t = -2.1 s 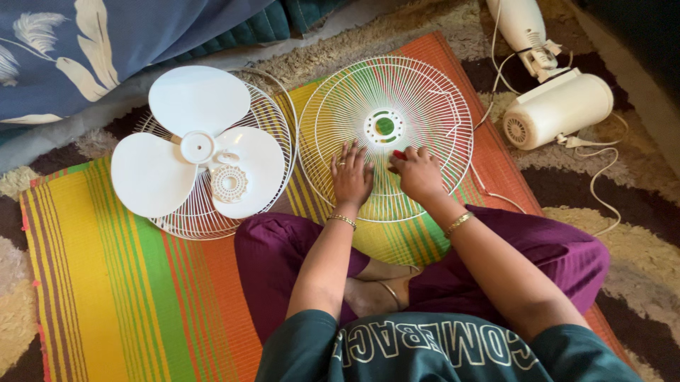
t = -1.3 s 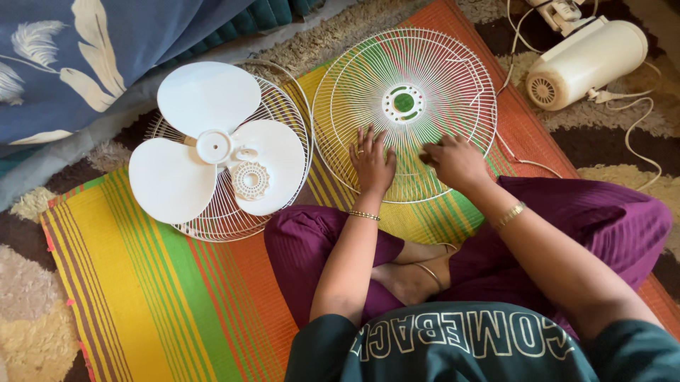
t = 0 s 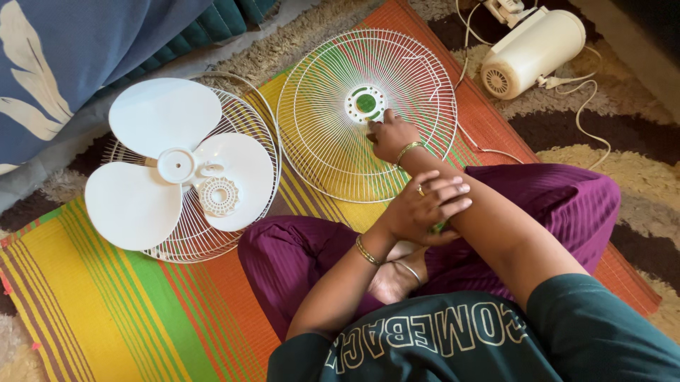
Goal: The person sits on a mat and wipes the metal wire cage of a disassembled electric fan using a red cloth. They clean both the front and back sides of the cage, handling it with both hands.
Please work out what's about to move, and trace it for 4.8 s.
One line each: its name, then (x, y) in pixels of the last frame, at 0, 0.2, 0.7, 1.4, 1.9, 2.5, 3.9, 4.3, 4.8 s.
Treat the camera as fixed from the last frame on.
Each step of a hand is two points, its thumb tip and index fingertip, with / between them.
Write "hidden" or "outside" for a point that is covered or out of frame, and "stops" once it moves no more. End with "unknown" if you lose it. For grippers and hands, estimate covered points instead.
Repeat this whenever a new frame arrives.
white wire fan cage: (367, 112) (367, 113) (368, 112) (366, 107) (367, 111) (363, 109) (349, 115) stops
red cloth: (373, 131) (373, 130) (375, 130) (377, 131) (394, 171) (386, 158) (328, 140) (304, 145) (282, 166)
left hand: (457, 230)/(466, 201) (437, 194)/(446, 184) (430, 192)/(428, 183) (375, 155)/(359, 134) (362, 154)/(339, 140) (360, 151)/(364, 144) (342, 142)/(334, 126) (316, 149)/(305, 135) (287, 163)/(272, 157)
right hand: (375, 140)/(371, 125) (373, 141)/(370, 125) (372, 140)/(371, 124) (372, 139)/(374, 123) (391, 175)/(400, 155) (391, 138)/(382, 136) (362, 138)/(364, 111) (362, 138)/(363, 111) (347, 143)/(348, 111)

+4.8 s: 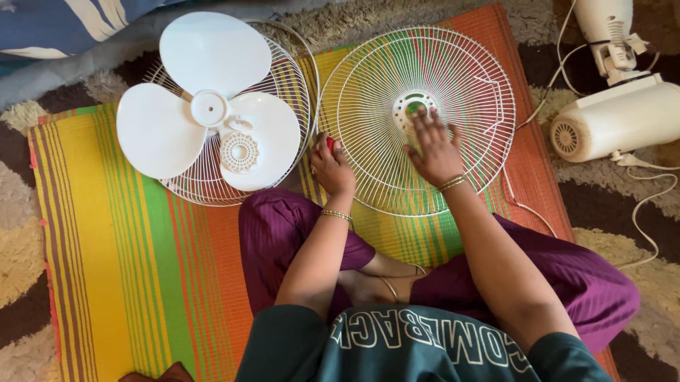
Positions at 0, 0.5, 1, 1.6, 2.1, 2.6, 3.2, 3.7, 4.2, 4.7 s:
white wire fan cage: (416, 119) (441, 139) (441, 138) (444, 141) (446, 142) (445, 148) (443, 154) (440, 154) stops
red cloth: (330, 145) (408, 152) (401, 126) (359, 104) (346, 112) (342, 135) (404, 160) (401, 155) (393, 139) (356, 133)
left hand: (337, 144)/(325, 133) (413, 171)/(421, 153) (407, 142)/(414, 121) (366, 105)/(359, 89) (351, 114)/(347, 103) (350, 136)/(343, 127) (425, 175)/(427, 147) (428, 155)/(422, 130) (411, 132)/(397, 112) (363, 130)/(348, 119)
right hand: (404, 145)/(417, 113) (430, 128)/(439, 111) (432, 132)/(436, 112) (430, 134)/(433, 116) (435, 136)/(435, 118) (417, 155)/(437, 121) (435, 150)/(427, 130) (435, 151)/(428, 131) (437, 152)/(426, 131) (431, 151)/(442, 117)

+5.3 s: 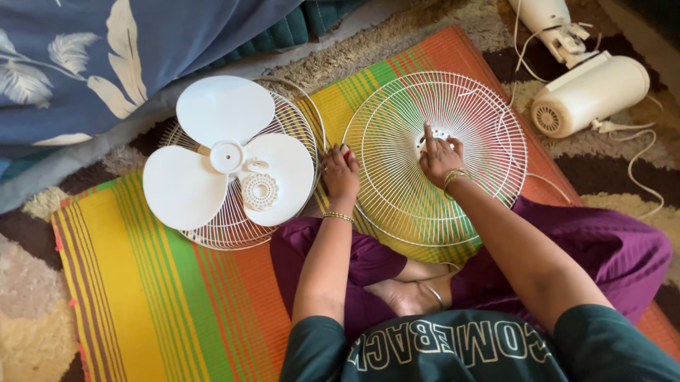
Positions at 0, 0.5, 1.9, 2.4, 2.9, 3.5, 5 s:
red cloth: (343, 156) (392, 173) (338, 144) (354, 142) (401, 159) (395, 160) (353, 172)
left hand: (352, 157)/(335, 145) (403, 176)/(398, 154) (339, 136)/(332, 133) (358, 134)/(351, 127) (411, 158)/(404, 148) (402, 159)/(396, 152) (356, 167)/(345, 157)
right hand: (427, 155)/(431, 122) (423, 157)/(435, 127) (420, 160)/(420, 137) (418, 160)/(415, 136) (417, 166)/(407, 144) (416, 160)/(405, 142) (424, 163)/(422, 141)

